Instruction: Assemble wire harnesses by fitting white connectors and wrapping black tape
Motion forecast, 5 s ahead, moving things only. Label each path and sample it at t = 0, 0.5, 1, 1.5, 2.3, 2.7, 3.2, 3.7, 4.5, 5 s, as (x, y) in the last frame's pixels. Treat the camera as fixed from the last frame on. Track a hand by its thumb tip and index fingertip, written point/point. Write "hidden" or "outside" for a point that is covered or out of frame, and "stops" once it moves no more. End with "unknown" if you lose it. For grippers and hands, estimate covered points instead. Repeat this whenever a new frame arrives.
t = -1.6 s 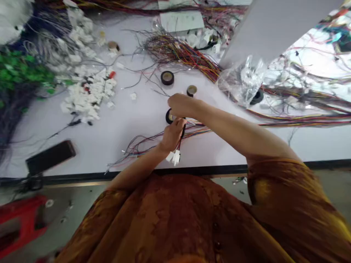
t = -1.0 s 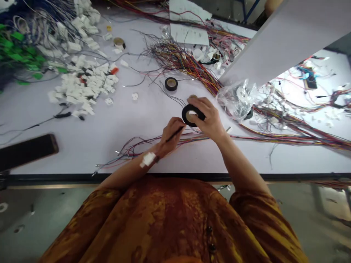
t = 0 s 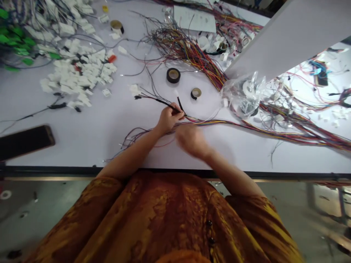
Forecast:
large black tape roll: (194, 111) (195, 104) (198, 103) stops
multicolored wire harness: (184, 115) (183, 115) (182, 114) (187, 113) (190, 124) (191, 124) (193, 125) (187, 120) (199, 124) (193, 126)
left hand: (183, 113)/(179, 113) (179, 113)/(178, 114) (176, 115)/(177, 112) (146, 145)/(147, 145) (121, 137)/(126, 131) (117, 132)/(125, 130) (96, 130)/(100, 134) (97, 119)/(101, 119) (95, 132)/(97, 123) (98, 144)/(100, 143)
right hand: (182, 130)/(180, 133) (189, 112)/(186, 114) (180, 112)/(181, 115) (188, 116)/(188, 113) (191, 139)/(190, 133) (188, 138)/(187, 133) (149, 140)/(148, 138) (184, 123)/(182, 120) (204, 119)/(206, 124) (198, 131)/(197, 132)

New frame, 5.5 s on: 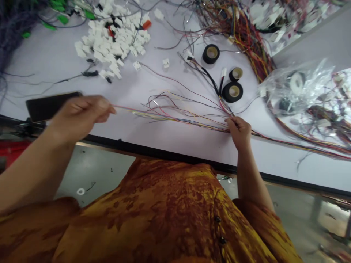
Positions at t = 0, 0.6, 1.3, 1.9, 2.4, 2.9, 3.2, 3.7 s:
multicolored wire harness: (229, 115) (210, 117) (226, 118) (244, 124) (245, 120) (254, 126) (254, 120) (268, 122)
left hand: (108, 102)/(108, 111) (105, 61)/(98, 78) (215, 91)/(207, 94) (211, 137)/(206, 130) (177, 92)/(180, 97) (243, 130)/(239, 124) (234, 120)/(237, 120) (251, 120)/(251, 119)
right hand: (229, 120)/(226, 122) (155, 77)/(158, 81) outside unknown

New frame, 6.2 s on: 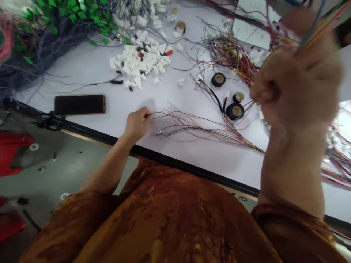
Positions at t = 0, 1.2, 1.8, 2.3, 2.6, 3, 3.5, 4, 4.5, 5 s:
multicolored wire harness: (233, 130) (239, 144) (233, 141) (233, 133) (233, 135) (236, 129) (232, 124) (225, 118) (218, 114) (218, 110)
left hand: (155, 120)/(155, 120) (197, 142)/(207, 141) (187, 139)/(186, 130) (196, 109)/(197, 121) (195, 101)/(201, 105) (204, 79)/(205, 82) (170, 68)/(174, 71) (149, 63)/(156, 66) (150, 65)/(152, 65) (153, 63)/(157, 63)
right hand: (266, 61)/(271, 40) (213, 116)/(213, 118) (228, 87)/(233, 104) (180, 99)/(179, 92) (219, 103)/(216, 103) (218, 104)/(217, 107) (221, 102)/(219, 102) (204, 103)/(201, 98) (195, 95)/(194, 95) (164, 84)/(165, 88)

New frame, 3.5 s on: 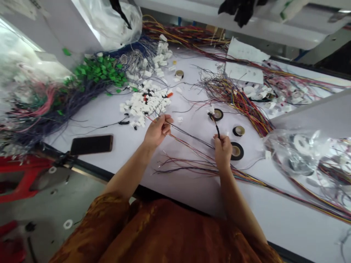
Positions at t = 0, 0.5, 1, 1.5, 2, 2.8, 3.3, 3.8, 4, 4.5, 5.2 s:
multicolored wire harness: (230, 166) (220, 162) (212, 157) (211, 155) (194, 148) (208, 159) (193, 151) (210, 154) (210, 152) stops
left hand: (165, 114)/(169, 117) (147, 111)/(153, 115) (148, 113)/(149, 114) (150, 113)/(154, 113) (147, 112)/(150, 113) (143, 113)/(145, 116) (147, 114)/(148, 116) (150, 125)/(148, 123) (155, 126)/(155, 123) (153, 121)/(153, 123) (134, 122)/(134, 119)
right hand: (217, 138)/(216, 137) (200, 142)/(197, 137) (190, 135)/(190, 133) (160, 127)/(162, 131) (159, 120)/(157, 121) (186, 125)/(186, 130) (161, 127)/(162, 128) (162, 114)/(164, 122) (159, 118)/(160, 126) stops

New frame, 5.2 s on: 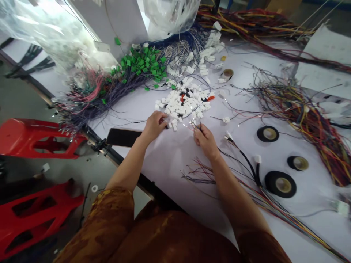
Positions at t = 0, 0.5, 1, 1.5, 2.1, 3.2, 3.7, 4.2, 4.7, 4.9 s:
small white connector: (165, 119) (167, 110) (185, 131) (184, 131) (184, 133) (179, 136) (181, 135) (182, 131) stops
left hand: (166, 123)/(167, 119) (171, 112)/(170, 110) (187, 126)/(186, 128) (185, 127)/(184, 129) (186, 129)/(183, 131) (183, 131)/(181, 131) (185, 129)/(180, 132) (183, 123)/(183, 129) (185, 126)/(182, 132) (183, 125)/(182, 131)
right hand: (195, 128)/(198, 133) (196, 128)/(198, 130) (192, 129)/(193, 132) (194, 128)/(195, 131) (190, 131)/(192, 133) (187, 137)/(187, 134) (189, 131)/(193, 135) (190, 132)/(194, 137) (189, 133)/(197, 140) (188, 133)/(197, 140)

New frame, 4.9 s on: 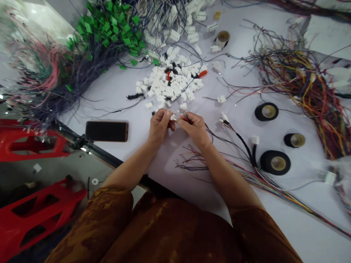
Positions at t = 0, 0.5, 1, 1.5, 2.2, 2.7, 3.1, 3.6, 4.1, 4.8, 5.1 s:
left hand: (171, 110)/(171, 118) (175, 112)/(172, 120) (178, 112)/(174, 122) (178, 115)/(178, 118) (177, 117)/(177, 115) (176, 116)/(174, 120) (171, 107)/(171, 116) (171, 112)/(174, 116) (174, 113)/(174, 116) (178, 117)/(176, 120) (177, 117)/(175, 120)
right hand: (178, 120)/(188, 126) (178, 120)/(186, 126) (179, 120)/(185, 127) (178, 118)/(184, 128) (180, 119)/(184, 129) (179, 117)/(183, 123) (179, 119)/(182, 123) (179, 118)/(180, 119) (179, 118)/(184, 124) stops

